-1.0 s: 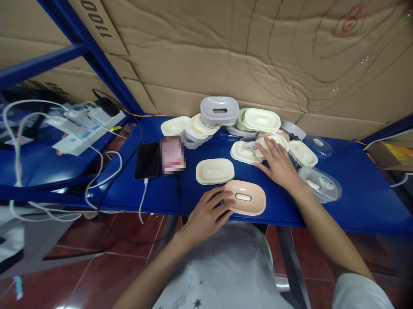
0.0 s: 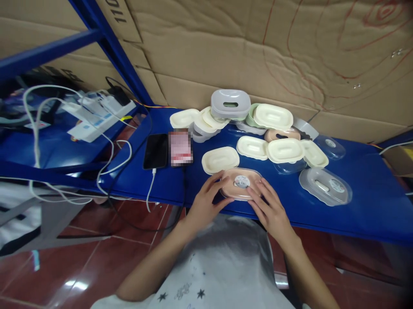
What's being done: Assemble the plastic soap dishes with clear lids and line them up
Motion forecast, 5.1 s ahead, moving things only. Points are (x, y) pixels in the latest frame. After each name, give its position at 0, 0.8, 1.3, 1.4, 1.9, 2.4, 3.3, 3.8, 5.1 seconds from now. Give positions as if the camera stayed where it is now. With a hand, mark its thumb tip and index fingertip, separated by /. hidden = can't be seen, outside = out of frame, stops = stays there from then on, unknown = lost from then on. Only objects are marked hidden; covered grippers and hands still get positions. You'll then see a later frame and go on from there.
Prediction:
pink slotted soap dish insert: (241, 184) (310, 200) (320, 202) (330, 204) (349, 198) stops
clear lid with sticker: (241, 182) (311, 198) (321, 200) (332, 202) (350, 195) stops
cream soap dish base: (285, 150) (285, 150) (285, 150) (285, 150) (285, 150) (282, 165) (258, 204) (230, 205) hidden
pink slotted soap dish insert: (283, 135) (283, 135) (283, 135) (283, 135) (283, 135) (283, 135) (281, 143) (252, 180) (248, 194)
cream soap dish base: (221, 160) (221, 160) (221, 160) (221, 160) (226, 164) (230, 172) (221, 158) stops
left hand: (231, 198)/(230, 180) (234, 201)/(238, 193) (233, 201)/(238, 194) (232, 200)/(237, 192) (224, 187)/(226, 175) (223, 188)/(226, 181) (236, 199)/(237, 196) (232, 198)/(237, 181) (237, 206)/(243, 197)
right hand: (254, 204)/(248, 189) (303, 214)/(320, 198) (317, 214)/(331, 192) (325, 215)/(341, 193) (306, 176)/(315, 158) (274, 181)/(269, 173) (282, 147)/(279, 144) (260, 197)/(254, 189) (274, 183)/(268, 170)

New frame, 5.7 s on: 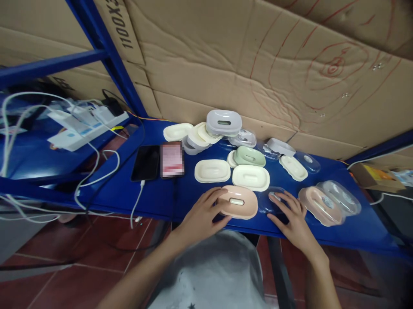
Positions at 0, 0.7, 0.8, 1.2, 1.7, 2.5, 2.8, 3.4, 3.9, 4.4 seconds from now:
pink slotted soap dish insert: (237, 202) (240, 206) (240, 208) (237, 206) (238, 206) (302, 177) (313, 173) (328, 167) stops
clear lid with sticker: (276, 201) (273, 212) (247, 209) (237, 204) (238, 204) (304, 176) (315, 172) (329, 166) stops
green slotted soap dish insert: (250, 156) (250, 156) (250, 156) (250, 156) (250, 156) (250, 156) (250, 156) (250, 156) (255, 158) (246, 181)
left hand: (228, 216)/(233, 206) (227, 219)/(236, 200) (228, 221)/(234, 195) (229, 222)/(231, 192) (230, 223)/(232, 194) (228, 220)/(234, 198) (227, 216)/(234, 204) (229, 209)/(235, 199) (234, 190)/(235, 185) (232, 198)/(238, 191)
right hand: (271, 213)/(270, 197) (277, 224)/(276, 208) (259, 225)/(259, 208) (242, 222)/(238, 206) (241, 224)/(238, 209) (301, 191)/(313, 173) unknown

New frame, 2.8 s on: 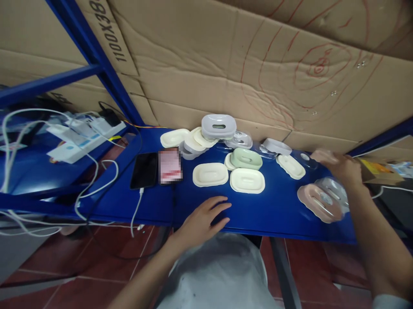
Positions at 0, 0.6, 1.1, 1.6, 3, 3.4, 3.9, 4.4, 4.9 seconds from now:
pink slotted soap dish insert: (309, 170) (325, 163) stops
clear lid with sticker: (311, 169) (326, 162) stops
cream soap dish base: (247, 181) (247, 181) (247, 183) (242, 193) hidden hidden hidden hidden hidden
green slotted soap dish insert: (247, 159) (247, 159) (250, 160) (242, 185) (247, 187) (247, 186) (244, 183) (243, 180) (242, 177)
clear lid with sticker: (239, 139) (239, 139) (239, 139) (239, 139) (239, 139) (238, 138) (250, 145) (257, 135) (243, 153)
left hand: (226, 219)/(233, 205) (227, 211)/(233, 201) (232, 191)/(233, 187) (230, 200)/(236, 192) (236, 200)/(236, 190) (239, 198)/(238, 187) (235, 195)/(236, 185) (233, 189)/(234, 186) (234, 192)/(235, 183)

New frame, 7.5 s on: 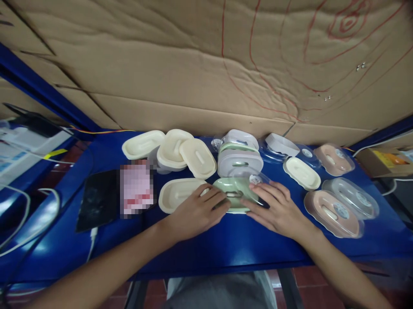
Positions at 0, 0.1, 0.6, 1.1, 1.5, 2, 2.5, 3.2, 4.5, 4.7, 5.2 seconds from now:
green slotted soap dish insert: (235, 194) (234, 195) (233, 201) (233, 213) (227, 214) (227, 217) (261, 200) (287, 199) stops
clear lid with sticker: (253, 189) (255, 190) (258, 197) (235, 209) (230, 211) (230, 213) (262, 197) (288, 194) stops
grey slotted soap dish insert: (241, 163) (241, 163) (241, 163) (241, 163) (241, 163) (241, 163) (241, 163) (241, 163) (241, 163) (243, 164) (250, 177)
cream soap dish base: (183, 195) (183, 195) (183, 195) (183, 195) (183, 195) (183, 195) (180, 193) (206, 195) (206, 201) (207, 200) (208, 197)
cream soap dish base: (198, 158) (198, 158) (198, 158) (198, 158) (198, 158) (198, 158) (198, 158) (198, 158) (205, 186) stops
left hand: (224, 209)/(229, 205) (224, 210)/(228, 206) (224, 214)/(229, 207) (229, 221)/(237, 199) (228, 222)/(235, 200) (226, 221)/(233, 197) (219, 202)/(214, 198) (227, 218)/(230, 209) (212, 196)/(225, 188) (212, 196)/(225, 188) (220, 206)/(229, 197)
right hand: (252, 212)/(239, 206) (251, 213)/(242, 205) (253, 218)/(248, 188) (244, 230)/(235, 199) (240, 231)/(228, 208) (237, 227)/(228, 205) (268, 206)/(259, 188) (250, 191)/(239, 181) (240, 189)/(235, 174) (246, 180)/(239, 170) (263, 189)/(257, 185)

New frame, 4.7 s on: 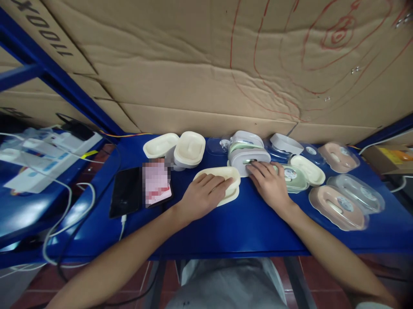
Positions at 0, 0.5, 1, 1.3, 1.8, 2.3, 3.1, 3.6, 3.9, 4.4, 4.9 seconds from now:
grey slotted soap dish insert: (250, 160) (257, 170) (247, 180) (242, 184) (237, 182) (235, 184) (241, 186) (239, 181) stops
cream soap dish base: (219, 191) (219, 190) (224, 200) (226, 210) stops
cream soap dish base: (217, 179) (218, 179) (224, 186) (233, 199) (232, 196) hidden hidden hidden hidden hidden hidden
clear lid with sticker: (247, 138) (247, 138) (247, 138) (247, 138) (247, 138) (247, 138) (247, 138) (243, 138) (247, 140) (240, 138) (242, 177)
left hand: (223, 188)/(235, 181) (230, 198)/(238, 190) (225, 199)/(226, 173) (231, 217)/(233, 169) (232, 206)/(230, 165) (229, 202)/(233, 179) (233, 203)/(233, 182) (232, 199)/(231, 179) (230, 197)/(230, 179) (229, 196)/(230, 176) (229, 197)/(222, 156)
right hand: (253, 176)/(246, 167) (269, 182)/(263, 178) (261, 185)/(257, 187) (251, 189)/(249, 190) (241, 204)/(232, 193) (242, 204)/(231, 191) (267, 164)/(257, 153) (250, 161)/(245, 133) (251, 150)/(243, 135) (244, 149)/(237, 133) (259, 191)/(252, 172)

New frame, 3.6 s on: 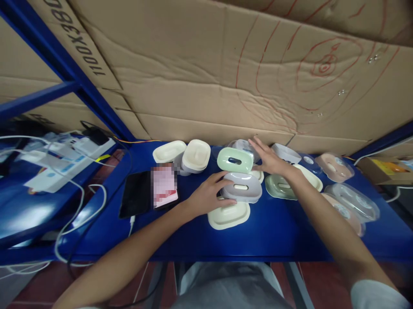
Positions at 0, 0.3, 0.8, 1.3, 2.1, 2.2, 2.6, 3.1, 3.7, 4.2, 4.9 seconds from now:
grey slotted soap dish insert: (241, 186) (240, 185) (239, 185) (239, 185) (239, 185) (238, 185) (238, 184) (274, 208) (288, 216) stops
cream soap dish base: (229, 215) (229, 215) (229, 215) (229, 215) (229, 215) (229, 215) (229, 215) (228, 209) (221, 211) (228, 219) hidden
clear lid with sticker: (245, 147) (248, 148) (242, 146) (244, 182) (240, 183) (239, 183) (239, 181) (276, 206) (290, 214) stops
grey slotted soap dish insert: (247, 150) (247, 150) (247, 150) (247, 150) (247, 150) (247, 150) (247, 150) (247, 150) (247, 150) (270, 153) (231, 217)
left hand: (234, 203)/(234, 184) (232, 201)/(233, 184) (231, 201)/(233, 181) (232, 201)/(226, 163) (232, 201)/(231, 169) (232, 200)/(231, 169) (232, 199)/(230, 169) (220, 229)/(230, 207) (216, 230)/(219, 222) (221, 237)/(225, 223) (220, 238)/(227, 223)
right hand: (251, 168)/(247, 142) (252, 157)/(246, 144) (246, 156)/(240, 141) (260, 195)/(254, 177) (252, 199)/(244, 183) (252, 199)/(244, 183) (248, 200)/(244, 177) (286, 230)/(288, 206) (272, 185)/(264, 172) (267, 171)/(268, 165) (242, 242)/(229, 234)

